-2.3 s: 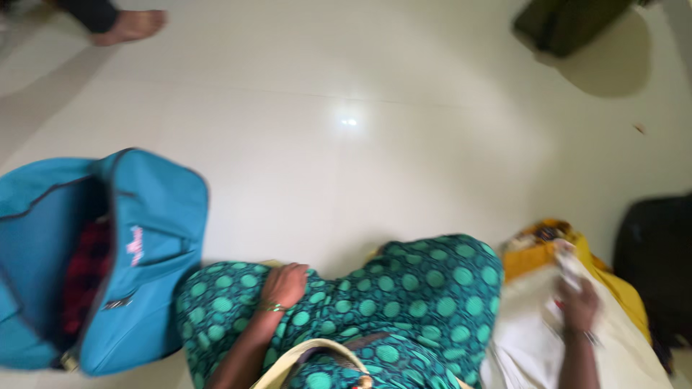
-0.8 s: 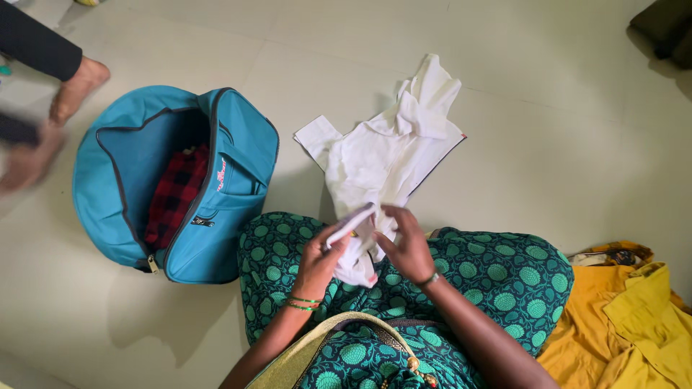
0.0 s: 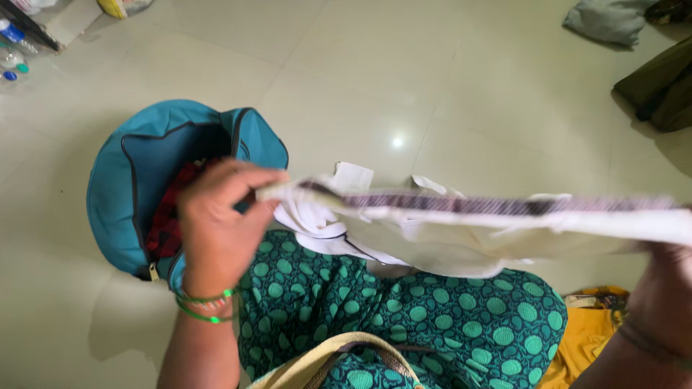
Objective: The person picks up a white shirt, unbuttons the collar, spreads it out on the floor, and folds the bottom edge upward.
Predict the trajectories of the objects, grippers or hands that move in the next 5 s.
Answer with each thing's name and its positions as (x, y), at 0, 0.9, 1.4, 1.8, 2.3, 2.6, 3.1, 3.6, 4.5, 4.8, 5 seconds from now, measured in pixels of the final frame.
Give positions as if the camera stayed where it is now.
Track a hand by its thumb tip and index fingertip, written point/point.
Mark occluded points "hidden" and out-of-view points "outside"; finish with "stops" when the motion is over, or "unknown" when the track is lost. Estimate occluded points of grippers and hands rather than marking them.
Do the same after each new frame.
white shirt with red collar lining: (432, 232) (393, 252) (390, 248) (392, 249) (393, 251) (419, 228) (398, 227) (396, 225) (397, 221) stops
left hand: (278, 198)/(275, 180) (358, 245)/(356, 241) (384, 267)/(387, 268) (388, 279)/(394, 264) (387, 271)/(383, 263) (342, 138)/(343, 134) (395, 247)/(393, 249) (390, 251)/(391, 253) (396, 248)/(396, 252) (399, 250)/(399, 253) (400, 251)/(399, 254)
right hand: (629, 218)/(640, 222) (440, 245)/(435, 245) (397, 277)/(396, 279) (400, 280)/(398, 280) (407, 272)/(404, 270) (521, 175)/(512, 177) (421, 247)/(416, 244) (397, 253)/(398, 252) (404, 254)/(403, 252) (412, 256)/(409, 255) (407, 259)/(409, 257)

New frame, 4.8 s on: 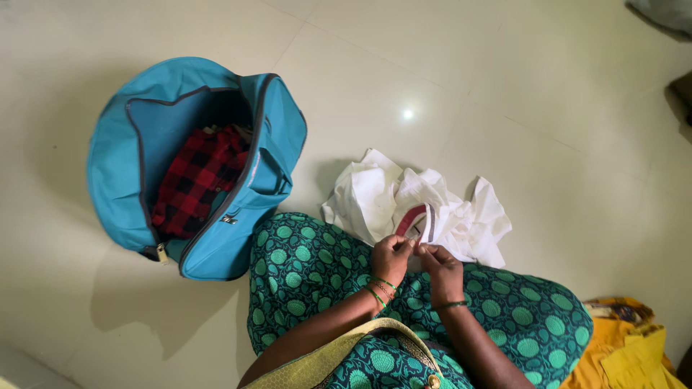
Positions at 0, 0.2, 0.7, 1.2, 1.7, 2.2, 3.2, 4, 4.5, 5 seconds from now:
white shirt with red collar lining: (415, 210) (414, 208) (415, 207) (417, 205) (425, 212) (421, 217) (425, 226) (433, 244) (432, 236) (430, 232)
left hand: (411, 241)/(410, 244) (412, 243)/(410, 245) (414, 239)/(414, 245) (412, 221)/(411, 230) (405, 189)/(397, 187) (401, 231)/(400, 205) (400, 222)/(389, 215) (409, 255)/(412, 225) (438, 234)/(427, 215) (426, 241)/(417, 223)
right hand: (423, 249)/(420, 248) (418, 250)/(419, 249) (420, 246)/(422, 244) (416, 252)/(421, 238) (421, 242)/(431, 223) (435, 226)/(431, 225) (434, 240)/(428, 237) (433, 253)/(434, 249) (444, 251)/(448, 249) (439, 248)/(440, 245)

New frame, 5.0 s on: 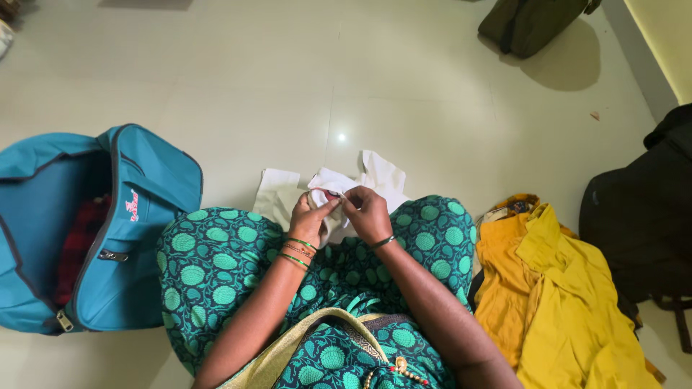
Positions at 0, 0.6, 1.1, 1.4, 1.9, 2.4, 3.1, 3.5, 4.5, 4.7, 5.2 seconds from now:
white shirt with red collar lining: (335, 192) (332, 208) (338, 192) (330, 191) (330, 191) (328, 190) (329, 194) (327, 190) (324, 179) stops
left hand: (336, 202)/(326, 191) (317, 195)/(309, 182) (316, 195)/(311, 185) (320, 191)/(316, 185) (323, 196)/(318, 190) (324, 197)/(320, 190) (324, 196)/(318, 191) (320, 194)/(315, 190) (297, 179)/(289, 167) (299, 180)/(291, 166) (300, 184)/(293, 173)
right hand: (346, 201)/(347, 199) (322, 192)/(328, 189) (322, 195)/(326, 191) (326, 191)/(329, 190) (329, 191)/(330, 192) (329, 192)/(333, 191) (330, 197)/(334, 197) (326, 193)/(327, 190) (315, 194)/(318, 184) (318, 190)/(320, 185) (321, 192)/(320, 188)

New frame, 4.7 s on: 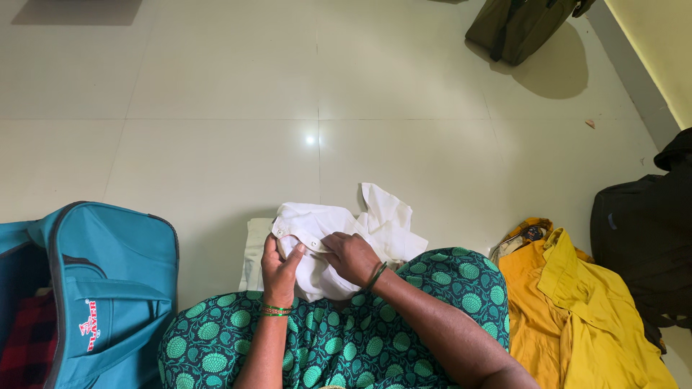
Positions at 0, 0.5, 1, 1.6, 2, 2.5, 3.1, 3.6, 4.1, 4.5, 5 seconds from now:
left hand: (302, 245)/(291, 228) (303, 247)/(293, 233) (310, 249)/(295, 228) (299, 250)/(293, 232) (280, 230)/(278, 217) (317, 248)/(316, 245) (322, 242)/(321, 237) (289, 233)/(292, 222) (310, 235)/(307, 229) (330, 247)/(325, 235) (325, 240)/(322, 239)
right hand: (326, 254)/(327, 248) (328, 255)/(327, 250) (330, 250)/(323, 237) (340, 237)/(339, 233) (340, 230)/(342, 226) (349, 228)/(348, 226) (353, 221)/(346, 225) (350, 224)/(345, 234) (356, 224)/(357, 222) (350, 231)/(353, 226) (347, 234)/(350, 231)

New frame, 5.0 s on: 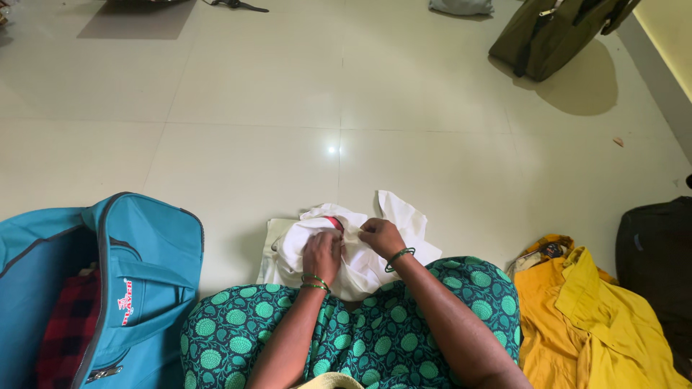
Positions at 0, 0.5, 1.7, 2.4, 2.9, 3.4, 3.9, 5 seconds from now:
left hand: (339, 240)/(336, 239) (339, 240)/(336, 238) (343, 265)/(339, 262) (341, 262)/(339, 260) (339, 259)/(335, 256) (334, 258)/(330, 254) (333, 258)/(328, 254) (332, 256)/(325, 257)
right hand: (361, 235)/(363, 233) (359, 236)/(362, 234) (344, 264)/(349, 260) (364, 235)/(368, 233) (344, 257)/(346, 253) (341, 257)/(344, 252) stops

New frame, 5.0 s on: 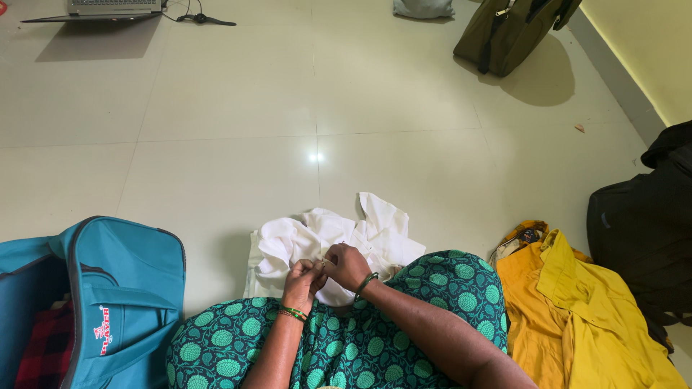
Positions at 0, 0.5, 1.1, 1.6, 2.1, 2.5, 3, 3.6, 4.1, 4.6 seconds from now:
right hand: (324, 266)/(332, 262) (324, 265)/(328, 260) (325, 267)/(327, 260) (326, 264)/(327, 259) (325, 266)/(325, 261) (327, 269)/(327, 264) (327, 269)/(330, 263) (331, 251)/(329, 243) (301, 306)/(288, 274) (300, 315)/(287, 280)

